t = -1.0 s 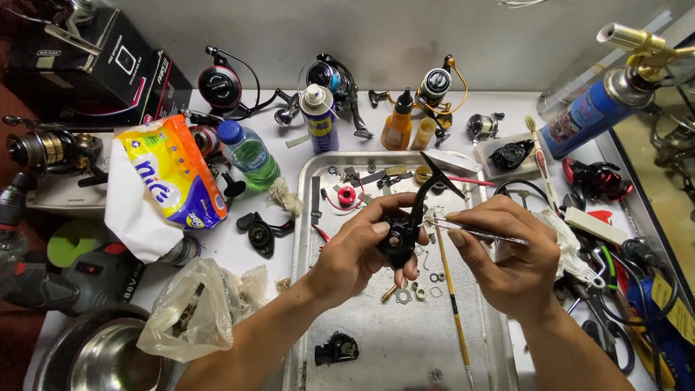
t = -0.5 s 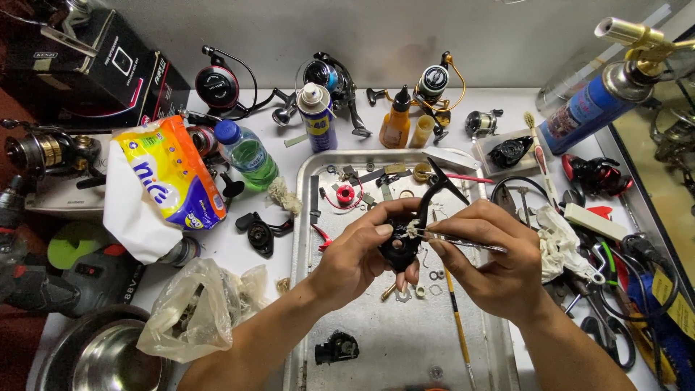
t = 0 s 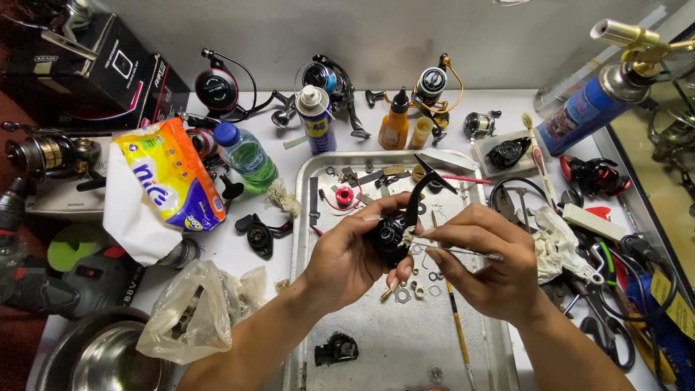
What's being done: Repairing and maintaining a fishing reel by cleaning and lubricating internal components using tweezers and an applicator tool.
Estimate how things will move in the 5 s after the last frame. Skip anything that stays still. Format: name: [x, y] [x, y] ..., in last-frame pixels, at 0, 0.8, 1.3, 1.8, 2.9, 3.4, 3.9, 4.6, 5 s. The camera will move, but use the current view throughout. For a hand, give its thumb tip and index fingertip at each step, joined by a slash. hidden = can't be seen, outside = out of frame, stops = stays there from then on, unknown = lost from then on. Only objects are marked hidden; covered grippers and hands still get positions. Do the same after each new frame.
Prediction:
metal tweezers with tissue wad: [454, 248] [462, 235] [460, 248] [463, 241] [458, 247] [456, 254] [453, 249] [437, 262] [436, 260]
left hand: [376, 219]/[411, 201] [378, 226]/[420, 208] [375, 222]/[416, 207] [372, 221]/[413, 207] [372, 219]/[413, 203] [373, 220]/[413, 205] [377, 218]/[409, 194] [377, 219]/[399, 185] [375, 219]/[397, 183]
right hand: [429, 251]/[428, 231] [438, 240]/[441, 217] [437, 251]/[439, 231] [439, 245]/[442, 224] [436, 247]/[438, 231] [434, 255]/[431, 238] [430, 250]/[432, 235] [415, 268]/[411, 251] [415, 266]/[410, 250]

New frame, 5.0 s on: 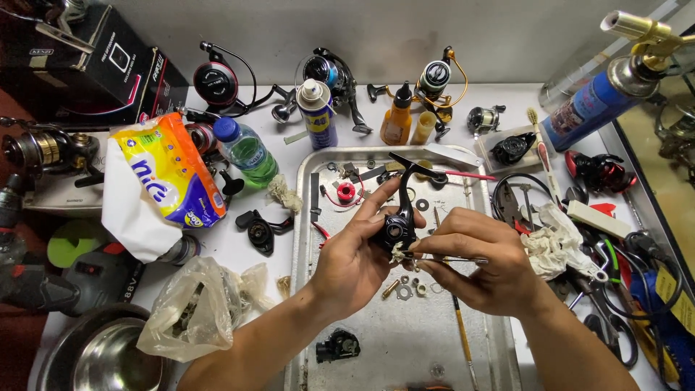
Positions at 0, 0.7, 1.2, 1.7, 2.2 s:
black fishing reel body: [397, 226] [395, 224] [393, 227] [395, 235] [404, 241]
metal tweezers with tissue wad: [440, 257] [445, 248] [477, 233] [458, 243] [454, 244]
left hand: [377, 216]/[400, 179] [373, 216]/[394, 173] [373, 216]/[398, 178] [375, 224]/[401, 182] [386, 237]/[409, 192]
right hand: [419, 264]/[414, 247] [422, 256]/[418, 235] [452, 241]/[451, 219] [433, 248]/[430, 229] [431, 249]/[427, 228]

